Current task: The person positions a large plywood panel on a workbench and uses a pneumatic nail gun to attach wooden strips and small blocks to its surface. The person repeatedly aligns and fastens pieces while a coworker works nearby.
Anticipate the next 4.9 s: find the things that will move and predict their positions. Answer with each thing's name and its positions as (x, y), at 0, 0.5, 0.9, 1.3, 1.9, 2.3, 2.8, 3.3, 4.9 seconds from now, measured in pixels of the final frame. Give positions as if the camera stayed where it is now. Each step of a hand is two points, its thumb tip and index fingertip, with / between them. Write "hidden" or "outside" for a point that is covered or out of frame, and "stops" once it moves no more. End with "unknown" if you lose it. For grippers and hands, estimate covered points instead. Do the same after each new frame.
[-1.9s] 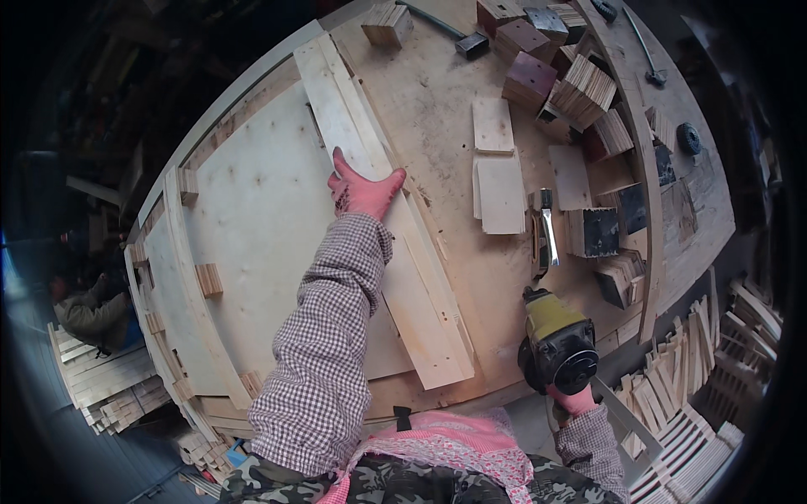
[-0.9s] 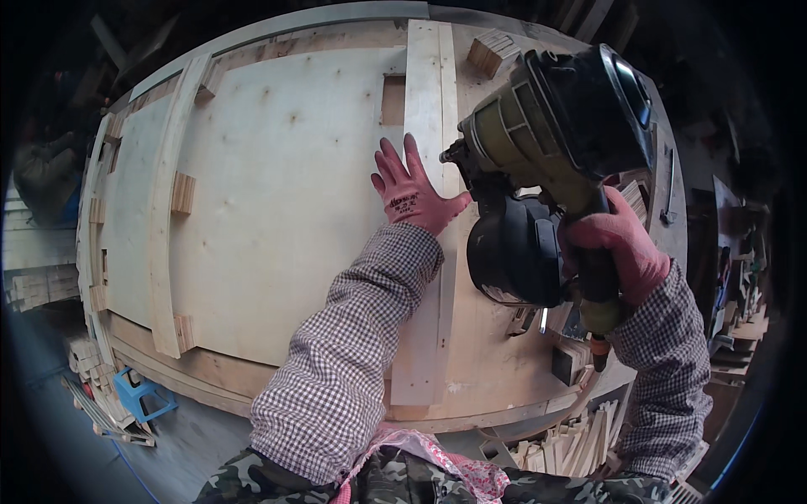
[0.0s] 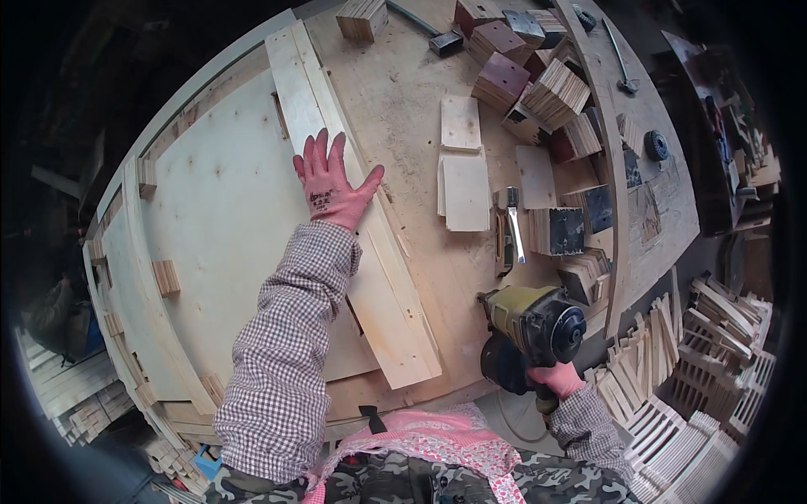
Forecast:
yellow and black pneumatic nail gun: (530, 330) (523, 339) (523, 337) (524, 334) (528, 328) (528, 330) (530, 331) (531, 328) (358, 104)
small rectangular plywood piece: (467, 193) (467, 193) (451, 171) (401, 154) (341, 220) (321, 172) (330, 160) (324, 161) (325, 164)
left hand: (380, 174)/(339, 132) (484, 233)/(450, 183) (452, 196)/(444, 177) (347, 204)/(354, 172) (387, 253)/(320, 222) (357, 208)/(309, 163) (358, 203)/(315, 152) (363, 196)/(312, 155) (337, 192)/(326, 190)
right hand: (530, 380)/(525, 350) (511, 375)/(518, 331) (516, 383)/(519, 338) (523, 382)/(523, 340) (527, 377)/(523, 345) (524, 378)/(522, 346) (526, 383)/(525, 352) (528, 375)/(525, 347) (411, 176)/(414, 155)

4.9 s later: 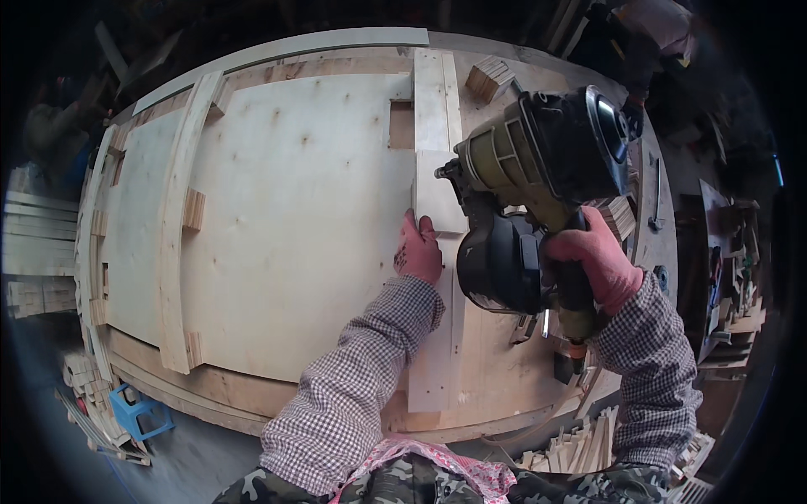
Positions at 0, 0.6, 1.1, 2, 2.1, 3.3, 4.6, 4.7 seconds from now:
yellow and black pneumatic nail gun: (532, 176) (544, 212) (524, 421) (300, 433) (314, 438) (349, 433) (356, 431) (357, 431)
long pale wooden strip: (173, 214) (173, 214) (173, 214) (173, 214) (174, 233) (187, 225) (185, 218) (183, 219)
left hand: (424, 220)/(407, 212) (425, 222)/(407, 213) (326, 351)/(307, 329) (204, 354)/(168, 331) (201, 357)/(169, 331) (179, 330)/(182, 324) stops
right hand: (553, 248)/(546, 232) (556, 284)/(546, 266) (525, 475)/(526, 429) (302, 466)/(303, 448) (311, 468)/(314, 450) (335, 464)/(347, 442) (341, 464)/(354, 441) (343, 460)/(354, 442)

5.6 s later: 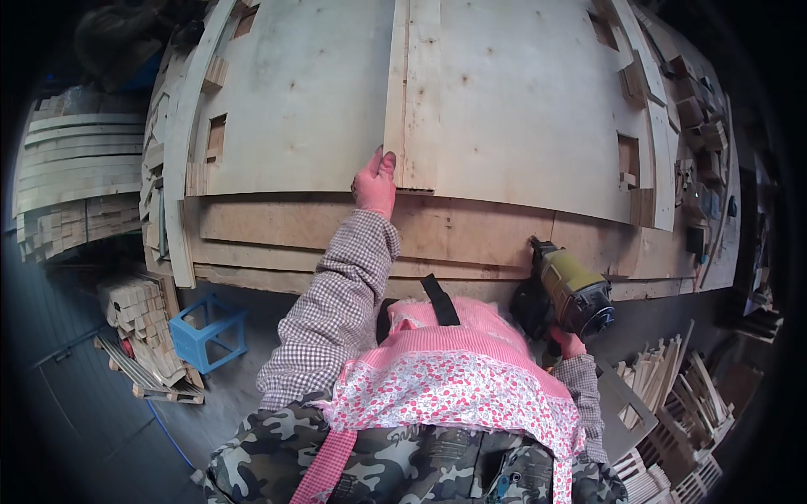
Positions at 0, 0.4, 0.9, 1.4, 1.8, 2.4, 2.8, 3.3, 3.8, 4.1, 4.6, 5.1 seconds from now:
yellow and black pneumatic nail gun: (566, 290) (567, 290) (568, 291) (569, 282) (561, 213) (465, 161) (549, 138) (564, 155) (563, 161) (562, 162) (570, 123) outside
long pale wooden strip: (415, 50) (415, 53) (415, 58) (416, 61) (422, 52) (423, 48) (423, 48) (414, 33) (422, 32) (423, 28) (425, 50) (420, 34)
left hand: (385, 161)/(382, 151) (384, 159)/(381, 150) (383, 165)/(381, 152) (392, 156)/(391, 154) (399, 156)/(395, 151) (358, 157)/(377, 159) (349, 107)/(337, 108) (443, 35)/(382, 18) (438, 39)/(393, 18) (441, 39)/(395, 18) (407, 50)/(394, 67) (411, 48)/(402, 67)
right hand: (551, 331)/(552, 322) (549, 332)/(552, 321) (553, 330)/(552, 327) (555, 326)/(560, 301) (571, 290)/(563, 260) (493, 227)/(488, 200) (561, 193)/(553, 160) (569, 196)/(561, 178) (567, 206)/(561, 182) (563, 203)/(558, 177) (576, 165)/(571, 137) outside/(489, 5)

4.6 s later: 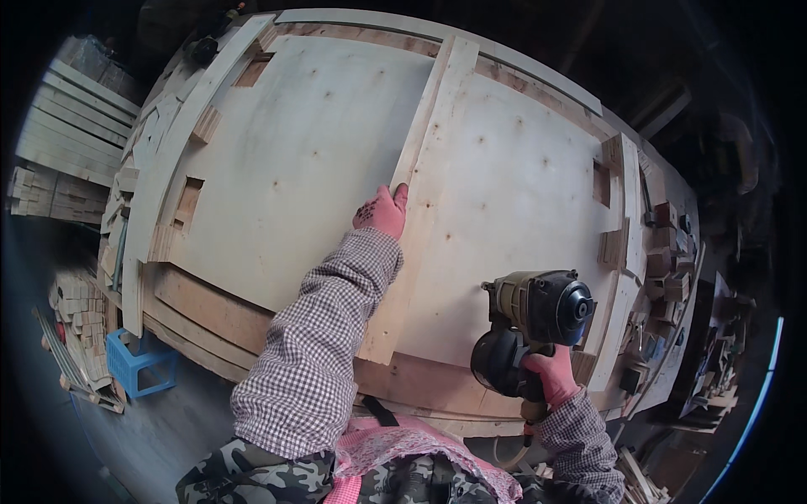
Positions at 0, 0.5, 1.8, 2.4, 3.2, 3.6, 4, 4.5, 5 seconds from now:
yellow and black pneumatic nail gun: (535, 315) (490, 141) (515, 299) (436, 419) (277, 298) (281, 311) stops
long pale wooden strip: (420, 195) (419, 173) stops
long pale wooden plank: (187, 120) (187, 120) (187, 120) (187, 120) (171, 133) (176, 137) (178, 144) (187, 140) (185, 136)
left hand: (402, 187)/(383, 197) (407, 189)/(392, 202) (281, 359)/(263, 342) (160, 279)/(132, 260) (106, 236)/(138, 230) (120, 240)/(148, 238) (136, 245)/(155, 250) (151, 247)/(165, 257) (143, 241)/(147, 250)
right hand: (526, 359)/(531, 325) (511, 186)/(507, 189) (506, 332)/(504, 327) (420, 440)/(427, 433) (266, 332)/(272, 320) (264, 345)/(275, 326) stops

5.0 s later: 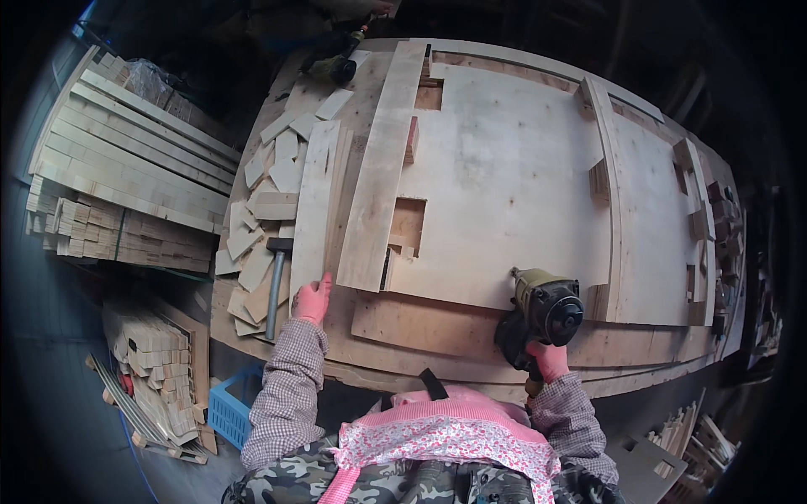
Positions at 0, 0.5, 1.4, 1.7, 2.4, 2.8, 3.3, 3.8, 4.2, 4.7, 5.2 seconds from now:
long pale wooden plank: (383, 154) (387, 157) (392, 156) (388, 161) (388, 173) (387, 178) (387, 181) (387, 176) (390, 155) stops
left hand: (333, 273)/(328, 285) (350, 254)/(346, 258) (351, 251)/(348, 249) (355, 244)/(351, 243) (354, 257)/(353, 249) (352, 264)/(351, 251) (353, 267)/(350, 256) (395, 273)/(339, 254) stops
right hand: (532, 345)/(533, 326) (531, 347)/(533, 329) (532, 354)/(532, 336) (537, 348)/(537, 338) (540, 344)/(539, 345) (541, 345)/(539, 345) (542, 347)/(542, 344) (539, 351)/(537, 344) (533, 353)/(533, 336) (533, 348)/(533, 334) (532, 349)/(533, 330)

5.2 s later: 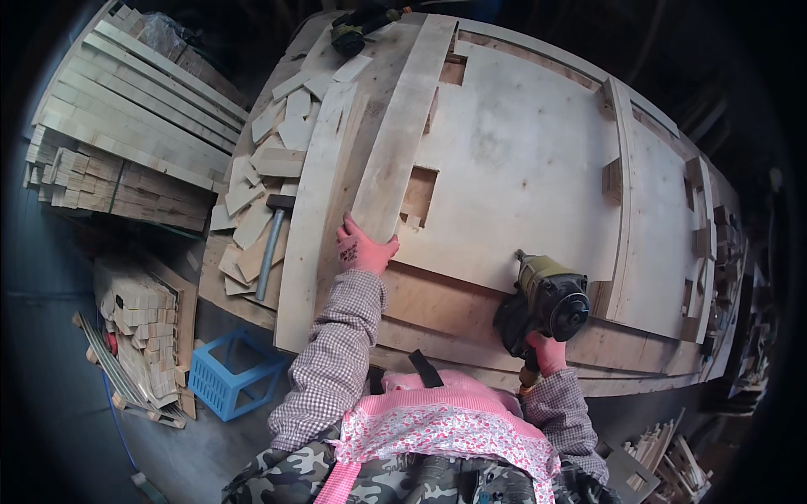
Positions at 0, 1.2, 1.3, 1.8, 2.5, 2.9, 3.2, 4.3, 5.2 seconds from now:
yellow and black pneumatic nail gun: (547, 300) (548, 297) (548, 298) (556, 293) (555, 292) (485, 229) (416, 210) (528, 207) (486, 72)
long pale wooden plank: (403, 123) (406, 122) (406, 121) (396, 153) (397, 152) (404, 145) (400, 141) (408, 111) (418, 98)
left hand: (393, 241)/(342, 215) (396, 242)/(345, 215) (397, 241)/(345, 214) (357, 233)/(355, 233) (351, 235)/(353, 227) (359, 235)/(356, 230) (359, 231)/(359, 231) (419, 141)/(379, 120) (432, 142)/(391, 114)
right hand: (530, 337)/(533, 317) (531, 336)/(534, 316) (531, 335)/(534, 315) (541, 333)/(539, 330) (539, 332)/(540, 326) (511, 294)/(502, 268) (440, 260)/(441, 243) (532, 252)/(530, 225) (501, 105)/(501, 95)

